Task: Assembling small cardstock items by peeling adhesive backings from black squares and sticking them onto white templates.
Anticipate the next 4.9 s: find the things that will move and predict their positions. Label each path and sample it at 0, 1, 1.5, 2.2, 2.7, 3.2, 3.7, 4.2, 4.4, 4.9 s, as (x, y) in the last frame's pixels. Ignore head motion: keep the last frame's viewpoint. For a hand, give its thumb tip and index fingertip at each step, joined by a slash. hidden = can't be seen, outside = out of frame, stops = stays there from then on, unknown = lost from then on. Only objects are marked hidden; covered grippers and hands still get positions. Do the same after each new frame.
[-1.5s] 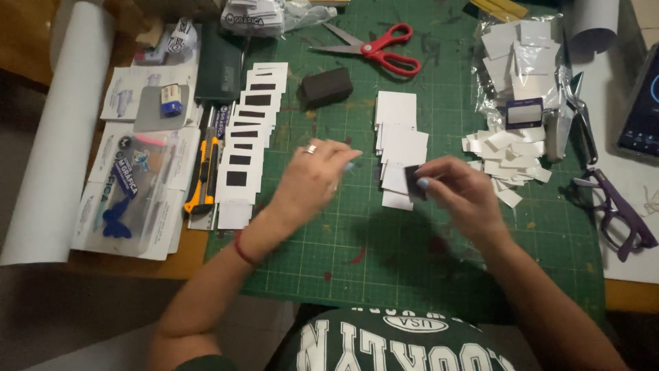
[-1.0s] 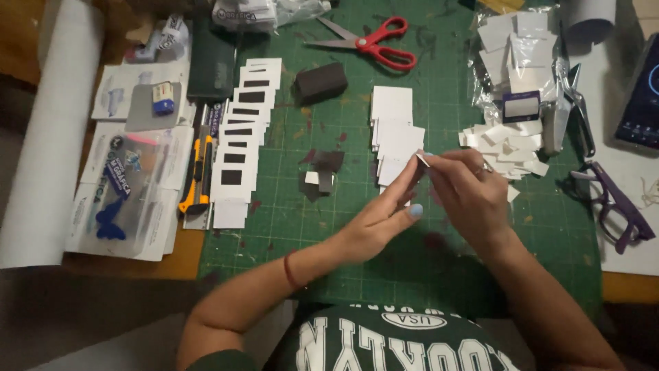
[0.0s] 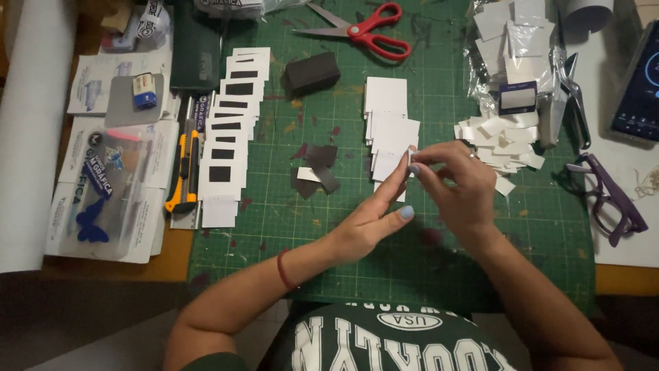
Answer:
black adhesive rectangle: (410, 160) (410, 160) (410, 160) (408, 160) (410, 162) (411, 159) (410, 159) (408, 160) (408, 161) (399, 174)
left hand: (411, 211)/(409, 153) (410, 217)/(407, 157) (412, 219)/(408, 157) (412, 221)/(408, 157) (414, 221)/(410, 157) (413, 219)/(410, 155) (412, 221)/(409, 156) (417, 222)/(409, 156) (418, 223)/(408, 156) (402, 189)/(397, 167)
right hand: (417, 165)/(417, 156) (415, 165)/(414, 153) (416, 165)/(416, 154) (416, 168)/(416, 160) (419, 166)/(416, 161) (418, 169)/(416, 162) (416, 169)/(415, 161) (418, 169)/(414, 159) (417, 170)/(413, 161) (405, 186)/(402, 177)

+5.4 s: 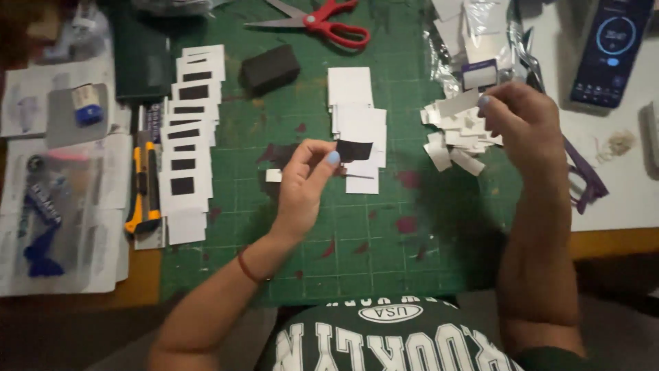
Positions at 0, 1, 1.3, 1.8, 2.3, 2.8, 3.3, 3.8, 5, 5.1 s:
black adhesive rectangle: (354, 150) (363, 121) (365, 114) (362, 128) (393, 134) (377, 172) (366, 175) stops
white cardstock template: (361, 130) (362, 130) (360, 132) (360, 158) (365, 176) stops
left hand: (333, 156)/(337, 153) (360, 190)/(363, 156) (357, 192)/(361, 168) (372, 198)/(368, 188) (369, 223)/(370, 192) (351, 214)/(362, 194) (356, 216)/(363, 202) (357, 217)/(363, 202) (363, 229)/(362, 203) (362, 230)/(362, 204)
right hand: (484, 100)/(479, 104) (424, 116)/(428, 87) (380, 142)/(393, 84) (382, 147)/(399, 92) (410, 136)/(415, 132) (389, 165)/(388, 165) (372, 164)/(375, 165) stops

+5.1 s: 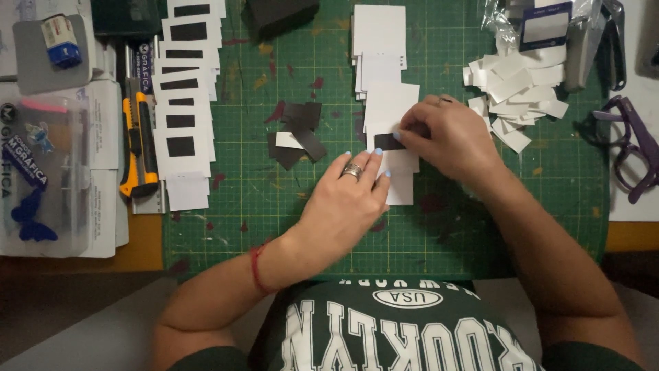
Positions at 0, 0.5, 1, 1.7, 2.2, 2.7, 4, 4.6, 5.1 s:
black adhesive rectangle: (391, 141) (392, 141) (397, 140) (382, 167) (178, 174) (177, 158) hidden (187, 158) (187, 158)
white cardstock template: (392, 148) (392, 148) (399, 148) (378, 181) (134, 210) (151, 184) (164, 186) stops
black adhesive rectangle: (303, 114) (303, 114) (303, 114) (303, 114) (303, 114) (303, 114) (305, 120) (383, 142) (412, 131)
left hand: (382, 207)/(384, 178) (381, 199)/(388, 167) (375, 183)/(381, 150) (389, 173)/(388, 118) (173, 167)/(192, 150) (185, 153)/(185, 127) (299, 111)/(300, 113) (384, 131)/(399, 137) (396, 143)/(415, 122)
right hand: (402, 134)/(404, 130) (413, 138)/(428, 118) (423, 132)/(425, 118) (424, 149)/(423, 150) (414, 150)/(397, 150) (415, 148)/(398, 146) (418, 141)/(402, 138) (426, 135)/(404, 111) (431, 129)/(427, 123)

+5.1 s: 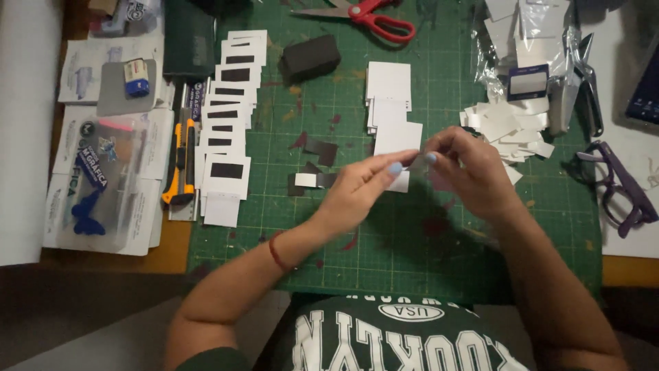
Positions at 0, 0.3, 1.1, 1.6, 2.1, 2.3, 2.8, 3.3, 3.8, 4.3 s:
black adhesive rectangle: (414, 160) (418, 153) (421, 148) (422, 150) (422, 151) stops
left hand: (399, 167)/(416, 152) (409, 188)/(415, 145) (415, 203)/(418, 142) (419, 210)/(419, 145) (419, 212)/(420, 146) (419, 214)/(420, 148) stops
right hand: (431, 160)/(427, 155) (421, 158)/(429, 141) (430, 155)/(429, 146) (428, 158)/(425, 151) (429, 156)/(426, 152) (429, 156)/(426, 152) (431, 158)/(425, 156) (430, 158)/(426, 153) stops

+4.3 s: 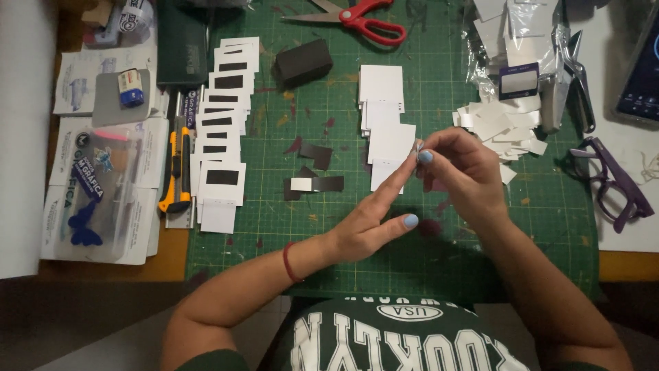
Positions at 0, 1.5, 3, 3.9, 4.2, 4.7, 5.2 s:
black adhesive rectangle: (418, 153) (417, 152) (418, 156) (396, 165) (396, 166) (395, 166) (398, 160)
left hand: (412, 219)/(416, 153) (417, 220)/(417, 152) (421, 220)/(418, 154) (394, 167)/(397, 162) (392, 166)/(395, 163) (393, 165)/(396, 162) (382, 156)/(386, 156)
right hand: (427, 157)/(421, 152) (426, 160)/(420, 153) (425, 162)/(421, 156) (404, 178)/(399, 170) (407, 175)/(400, 165) (402, 179)/(400, 167) (435, 152)/(432, 150)

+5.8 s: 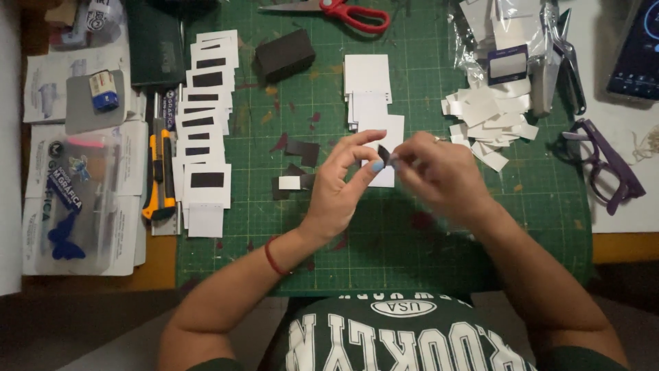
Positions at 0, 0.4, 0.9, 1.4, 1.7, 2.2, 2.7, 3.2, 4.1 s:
black adhesive rectangle: (383, 155) (377, 143) (378, 144) (416, 117) (394, 143) (381, 169) stops
white cardstock template: (384, 126) (384, 126) (384, 126) (381, 136) (377, 157) (380, 175) stops
white backing paper: (392, 158) (503, 109) hidden hidden hidden hidden hidden hidden hidden
left hand: (380, 162)/(382, 163) (352, 143)/(360, 147) (353, 149)/(363, 146) (375, 184)/(378, 147) (377, 211)/(375, 177) (369, 219)/(372, 189) (366, 223)/(374, 194) (367, 223)/(375, 195) (367, 208)/(372, 179)
right hand: (397, 167)/(392, 159) (527, 102)/(527, 109) (404, 139)/(399, 152) (437, 116)/(439, 112) (411, 139)/(414, 138) (392, 156)/(394, 160) (392, 156)/(396, 162) (389, 157)/(399, 163) (400, 160)/(416, 160)

